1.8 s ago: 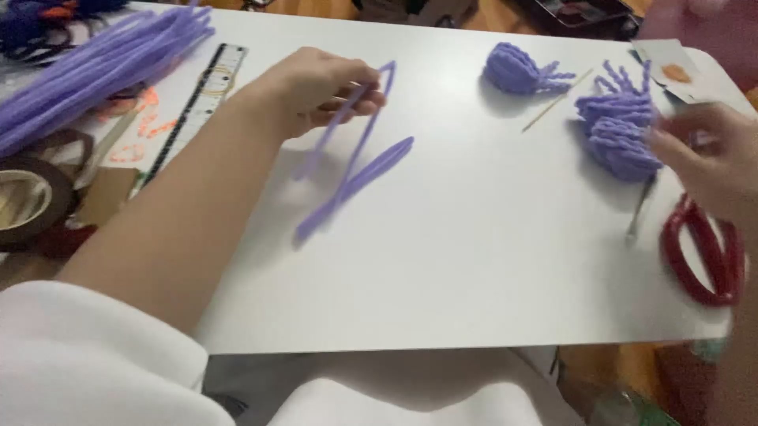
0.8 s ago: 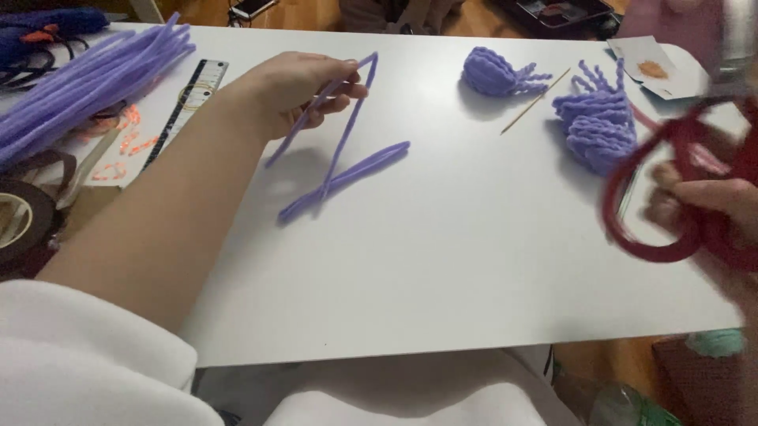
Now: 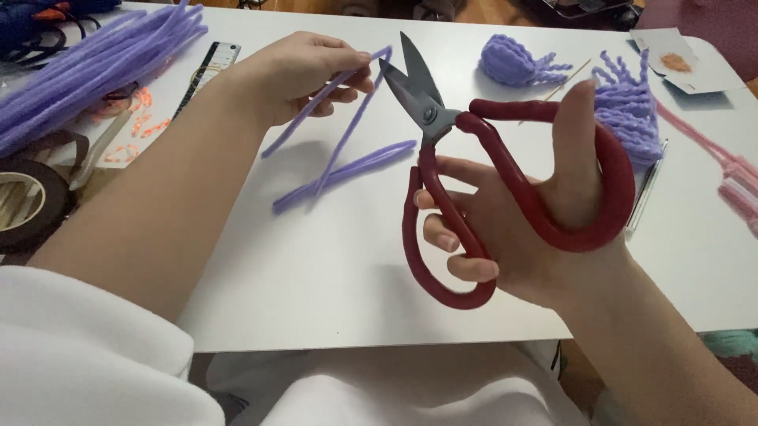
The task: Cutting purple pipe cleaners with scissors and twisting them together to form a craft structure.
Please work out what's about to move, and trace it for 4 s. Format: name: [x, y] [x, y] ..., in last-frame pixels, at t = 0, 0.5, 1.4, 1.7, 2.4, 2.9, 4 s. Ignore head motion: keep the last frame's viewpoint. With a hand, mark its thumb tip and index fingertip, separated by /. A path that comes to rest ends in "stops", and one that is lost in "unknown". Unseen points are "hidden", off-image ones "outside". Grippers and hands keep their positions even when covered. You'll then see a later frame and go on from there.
red-handled scissors: [456, 140] [455, 132] [456, 108] [485, 92] [460, 114] [448, 118] [453, 112]
purple pipe cleaner: [315, 102] [319, 102] [340, 88] [300, 76] [276, 133] hidden hidden
purple pipe cleaner piece: [349, 130] [353, 128] [375, 100] [481, 1] [443, 52] [443, 55] [447, 62]
left hand: [368, 58]/[368, 79] [375, 56]/[376, 72] [392, 7]/[385, 25] outside/[363, 6] outside/[351, 14] [369, 15]/[363, 24] [404, 38]/[398, 53]
right hand: [592, 95]/[419, 180] [581, 89]/[419, 181] [587, 74]/[412, 158] [609, 44]/[445, 139] [542, 65]/[439, 156] [511, 64]/[433, 146] [509, 60]/[439, 105]

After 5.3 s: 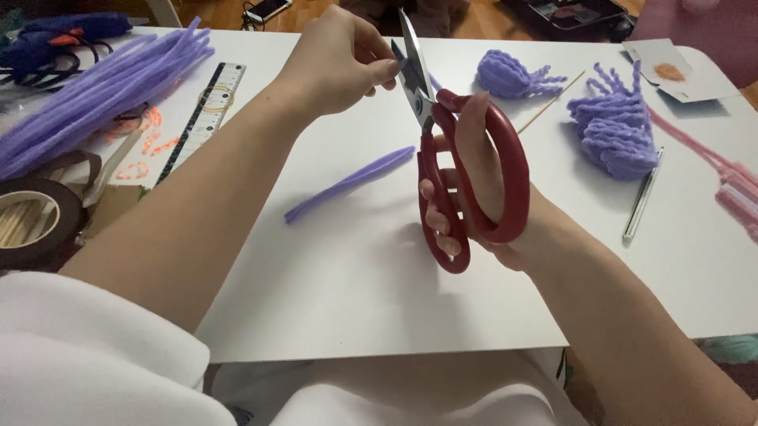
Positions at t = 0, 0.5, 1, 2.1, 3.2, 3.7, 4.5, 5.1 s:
red-handled scissors: [441, 130] [435, 117] [439, 114] [550, 115] hidden [704, 225] stops
purple pipe cleaner: hidden hidden hidden [359, 83] [277, 120] [381, 65] [411, 73] [409, 74]
purple pipe cleaner piece: [437, 86] [463, 115] [441, 76] [456, 156] stops
left hand: [399, 67]/[393, 79] [396, 61]/[393, 71] [397, 55]/[394, 68] [356, 79]/[359, 95] [316, 31]/[326, 38] [304, 37]/[301, 47] [370, 105]/[369, 115] [372, 119]/[372, 123]
right hand: [481, 90]/[423, 157] [412, 164]/[428, 169] [429, 102]/[427, 161] [544, 119]/[558, 119] unknown

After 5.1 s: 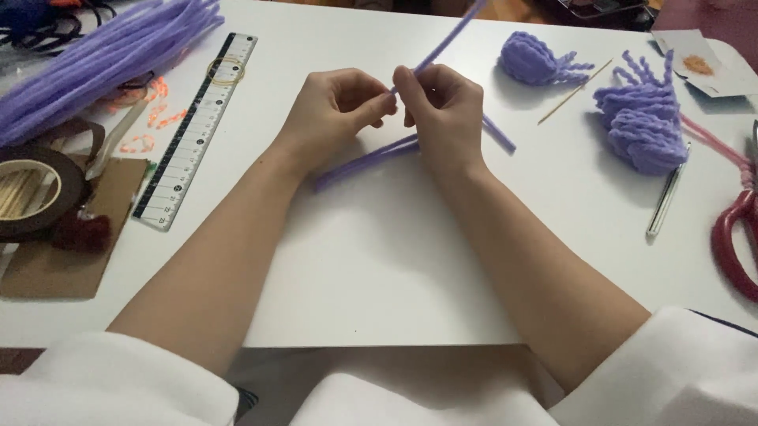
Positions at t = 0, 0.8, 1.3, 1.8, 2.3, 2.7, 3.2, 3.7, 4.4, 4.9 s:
purple pipe cleaner: [436, 52] [454, 48] [450, 48] [457, 45] [458, 50] [458, 47] [459, 45] [456, 57] [410, 63] [394, 62]
left hand: [393, 100]/[393, 103] [394, 82]/[397, 93] [395, 97]/[391, 109] [397, 85]/[395, 101] [397, 96]/[395, 116] [398, 97]/[396, 115] [382, 83]/[381, 94] [383, 86]/[380, 97] [349, 49]/[354, 54] [335, 38]/[344, 45]
right hand: [398, 69]/[409, 102] [413, 56]/[406, 86] [422, 53]/[414, 82] [428, 50]/[414, 78] [442, 51]/[421, 71] [444, 46]/[419, 69] [448, 43]/[427, 54] [465, 42]/[446, 53] [426, 49]/[405, 58] [440, 53]/[428, 57]

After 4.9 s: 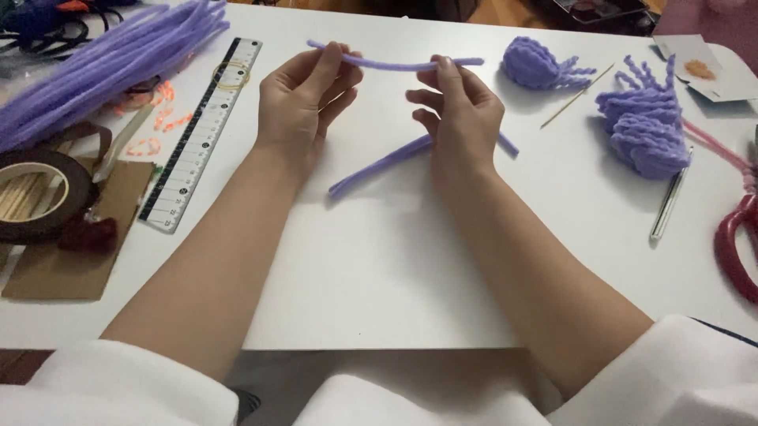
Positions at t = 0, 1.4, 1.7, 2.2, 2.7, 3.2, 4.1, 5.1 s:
purple pipe cleaner: [396, 66] [387, 138] [390, 135] [391, 138] [383, 136] [369, 135] [359, 104] [363, 127]
left hand: [337, 43]/[346, 50] [384, 100]/[382, 112] [388, 104]/[384, 115] [389, 109]/[383, 120] [391, 102]/[384, 117] [387, 95]/[374, 110] [391, 98]/[381, 109] [386, 107]/[372, 117]
right hand: [442, 57]/[430, 62] [394, 111]/[386, 87] [391, 109]/[383, 86] [386, 108]/[380, 90] [394, 93]/[389, 90] [388, 87]/[387, 89] [395, 87]/[392, 102] [405, 91]/[406, 104]

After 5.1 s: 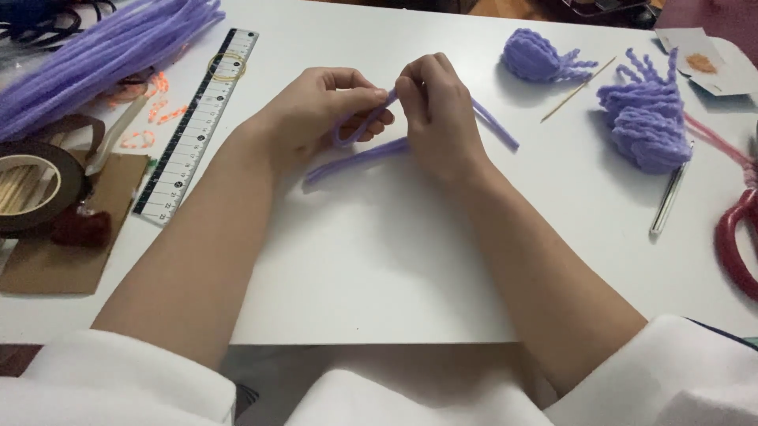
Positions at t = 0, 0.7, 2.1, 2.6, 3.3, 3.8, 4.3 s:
purple pipe cleaner: [365, 120] [378, 99] [377, 114] [365, 121] [393, 103] [403, 96] [404, 90]
left hand: [389, 98]/[375, 109] [384, 90]/[384, 101] [389, 82]/[378, 102] [392, 93]/[389, 109] [395, 99]/[389, 112] [393, 103]/[389, 112] [390, 97]/[390, 108]
right hand: [408, 83]/[408, 97] [407, 97]/[397, 91] [403, 90]/[402, 96] [405, 89]/[403, 96] [425, 80]/[425, 90] [433, 74]/[433, 84] [434, 65]/[432, 72]

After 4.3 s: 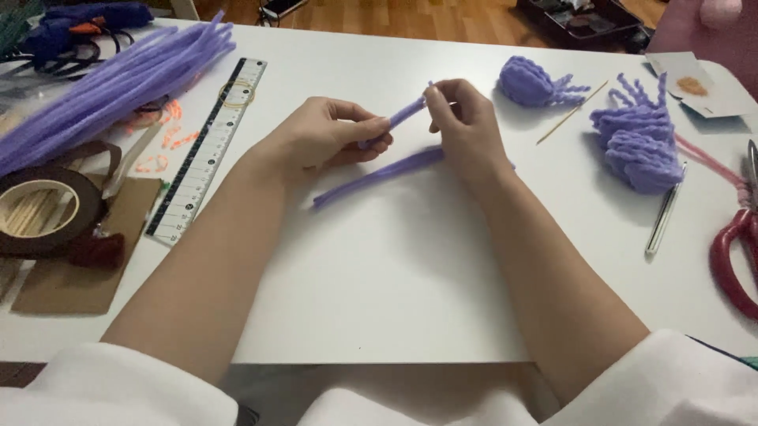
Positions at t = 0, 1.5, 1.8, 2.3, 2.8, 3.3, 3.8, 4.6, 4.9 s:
left hand: [390, 122]/[390, 132] [388, 141]/[381, 131] [390, 131]/[378, 132] stops
right hand: [431, 91]/[429, 97] [417, 99]/[424, 120] [416, 102]/[425, 126] [418, 101]/[429, 124] [420, 105]/[431, 129] [423, 102]/[427, 122] stops

